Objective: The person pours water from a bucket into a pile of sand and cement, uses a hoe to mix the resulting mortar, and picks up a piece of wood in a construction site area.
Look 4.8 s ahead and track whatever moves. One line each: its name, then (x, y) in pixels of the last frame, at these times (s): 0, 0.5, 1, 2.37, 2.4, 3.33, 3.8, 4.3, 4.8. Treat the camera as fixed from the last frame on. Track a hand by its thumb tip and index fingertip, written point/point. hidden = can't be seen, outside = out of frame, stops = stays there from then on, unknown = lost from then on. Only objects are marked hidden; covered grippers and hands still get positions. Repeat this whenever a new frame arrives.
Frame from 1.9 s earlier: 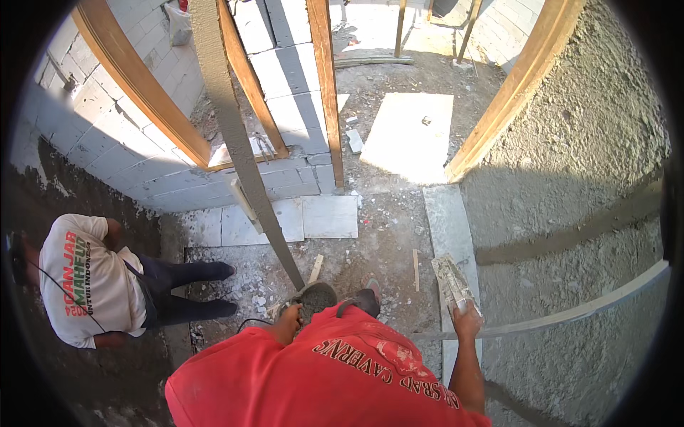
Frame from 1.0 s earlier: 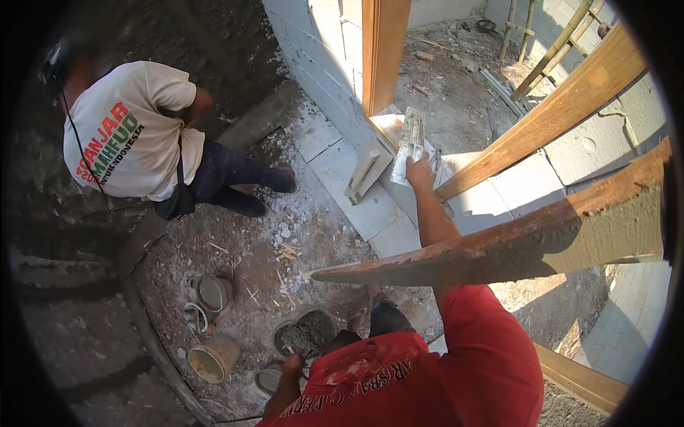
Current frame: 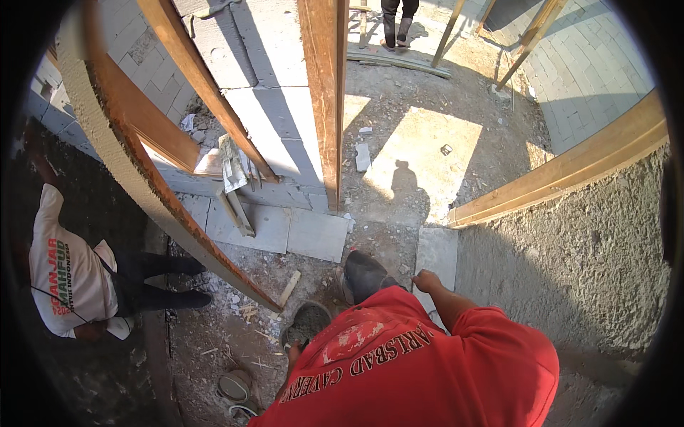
white mortar-stained bucket: (308, 323) (317, 290) (388, 171) (454, 65) (456, 65) (471, 36) (481, 33) (493, 34) (496, 34)
left hand: (298, 337)/(304, 343) (306, 289)/(311, 295) (375, 173)/(375, 179) (445, 58)/(448, 62) (447, 56)/(449, 60) (462, 28)/(467, 31) (472, 26)/(478, 29) (486, 26)/(488, 30) (490, 28)/(493, 32)
right hand: (414, 277)/(421, 276) (436, 287)/(435, 290) (465, 165)/(464, 169) (510, 71)/(509, 73) (509, 69)/(507, 71) (523, 71)/(523, 73) (522, 62)/(522, 63) (527, 60)/(526, 62) (521, 43)/(520, 45)

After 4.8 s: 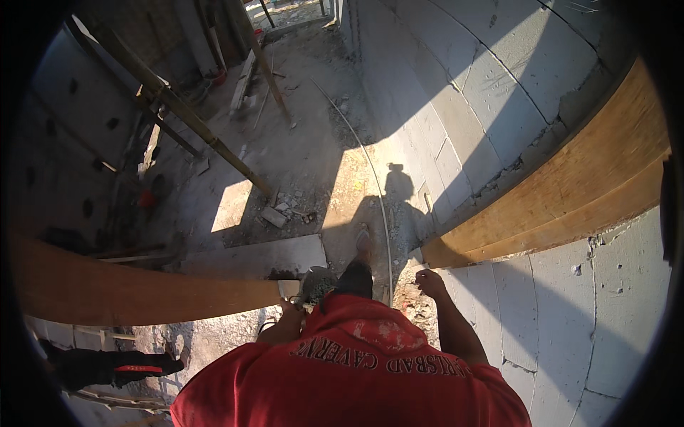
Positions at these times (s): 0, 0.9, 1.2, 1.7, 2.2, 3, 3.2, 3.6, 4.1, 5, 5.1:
white mortar-stained bucket: (317, 286) (288, 189) (279, 151) (291, 91) (299, 58) (288, 29) (285, 31) (281, 21) (282, 12) (280, 5) (281, 3)
left hand: (281, 299)/(298, 304) (257, 202)/(269, 203) (254, 159)/(265, 160) (273, 95)/(282, 95) (280, 63)/(288, 62) (278, 29)/(283, 32) (276, 30)/(278, 35) (272, 21)/(276, 21) (275, 13)/(279, 13) (271, 4)/(274, 4) (273, 2)/(275, 2)
right hand: (417, 278)/(417, 278) (383, 150)/(385, 151) (386, 139)/(386, 140) (342, 45)/(345, 48) (356, 52)/(359, 54) (341, 23)/(341, 24) (342, 22)/(342, 24) outside/(325, 1) (321, 2)/(322, 3) outside outside

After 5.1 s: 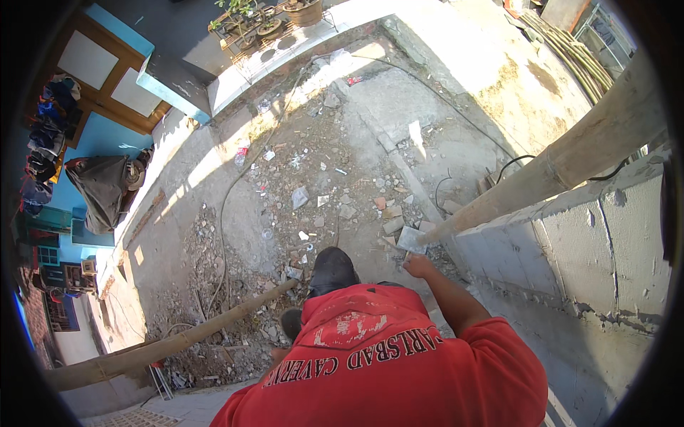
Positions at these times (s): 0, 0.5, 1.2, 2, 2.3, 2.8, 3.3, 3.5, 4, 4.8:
white mortar-stained bucket: (293, 323) (299, 197) (389, 54) (549, 74) (584, 102) (617, 153) (639, 205) (645, 225) (649, 269) hidden
left hand: (268, 346)/(279, 349) (268, 204)/(278, 210) (373, 35)/(379, 46) (549, 51)/(544, 61) (587, 79)/(579, 86) (623, 132)/(616, 135) (646, 189)/(641, 193) (651, 211)/(646, 214) (657, 254)/(654, 256) unknown
right hand: (405, 263)/(408, 264) (401, 191)/(409, 195) (488, 122)/(488, 132) (545, 160)/(542, 165) (561, 157)/(557, 163) (636, 232)/(633, 235) (618, 248)/(613, 251) (623, 277)/(620, 279) (637, 339)/(634, 340) (620, 367)/(618, 367)

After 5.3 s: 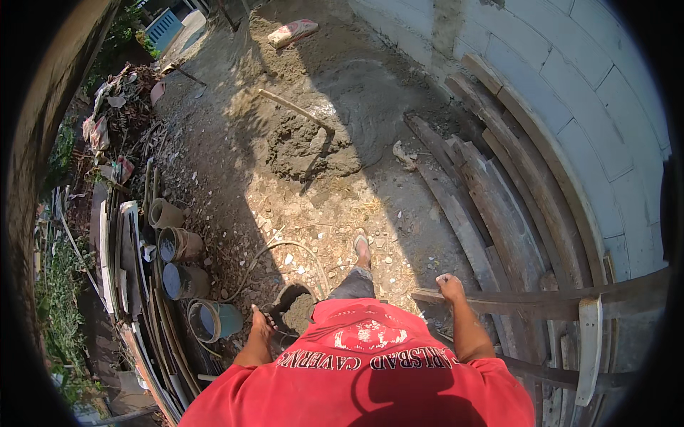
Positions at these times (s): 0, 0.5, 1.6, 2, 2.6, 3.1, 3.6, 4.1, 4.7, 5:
white mortar-stained bucket: (295, 310) (302, 105) (322, 40) (310, 3) outside (241, 15) (288, 62) (407, 40) (280, 81) (285, 74)
wooden-handled hoe: (298, 111) (298, 111) (298, 111) (298, 111) (298, 111) (298, 111) (298, 111) (293, 117) (269, 132) (275, 126)
left hand: (253, 304)/(267, 314) (312, 148)/(315, 158) (315, 64)/(316, 70) (301, 23)/(309, 26) (271, 22)/(276, 24) (274, 27)/(274, 30) (302, 108)/(311, 105) (265, 104)/(263, 105) (250, 132)/(245, 133) (253, 128)/(247, 130)
right hand: (438, 280)/(441, 281) (421, 193)/(426, 198) (365, 36)/(360, 45) outside (361, 7)/(374, 13) (307, 69)/(318, 80) (327, 110)/(330, 114) (400, 29)/(408, 31) (297, 112)/(296, 111) (308, 93)/(308, 92)

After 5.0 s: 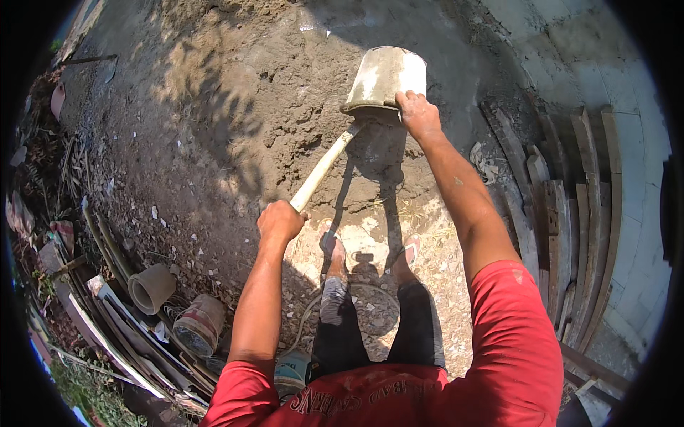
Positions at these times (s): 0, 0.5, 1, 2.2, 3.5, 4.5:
white mortar-stained bucket: (387, 83) (470, 207) (439, 256) (505, 282) stops
wooden-handled hoe: (323, 169) (337, 160) (362, 156) (344, 159) stops
left hand: (309, 219)/(287, 216) (304, 222)/(282, 218) (323, 227)/(296, 228) (263, 239)/(263, 249) (453, 325)/(452, 309) (514, 393)/(504, 386)
right hand: (407, 108)/(404, 103) (485, 228)/(486, 233) (452, 268)/(451, 273) (370, 332)/(372, 325) (362, 360)/(357, 357) (469, 414)/(463, 401)

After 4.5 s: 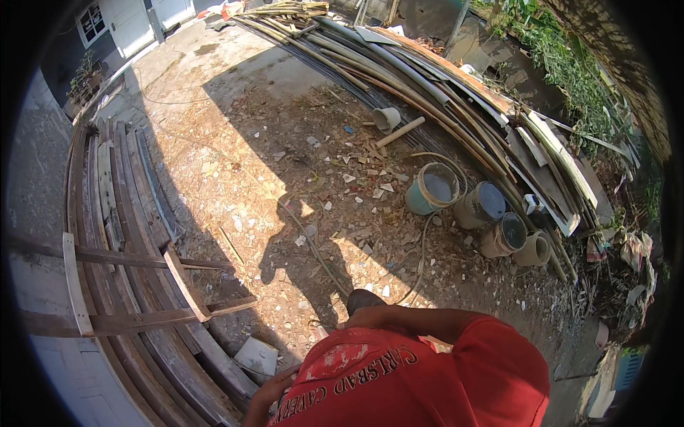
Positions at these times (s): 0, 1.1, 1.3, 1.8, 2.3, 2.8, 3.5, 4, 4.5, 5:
left hand: (297, 376)/(305, 368) (301, 276)/(300, 249) (291, 248)/(292, 217) (241, 159)/(242, 145) (244, 147)/(231, 147) (274, 136)/(262, 153) (309, 187)/(305, 203) (328, 208)/(325, 224) (344, 272)/(355, 298) (408, 325)/(423, 346)
right hand: (340, 331)/(343, 330) (394, 237)/(378, 222) (385, 207)/(375, 185) (318, 129)/(306, 121) (267, 102)/(251, 108) (234, 102)/(223, 119) (241, 141)/(237, 165) (243, 231)/(255, 255) (344, 395)/(358, 408) (347, 393)/(345, 394)

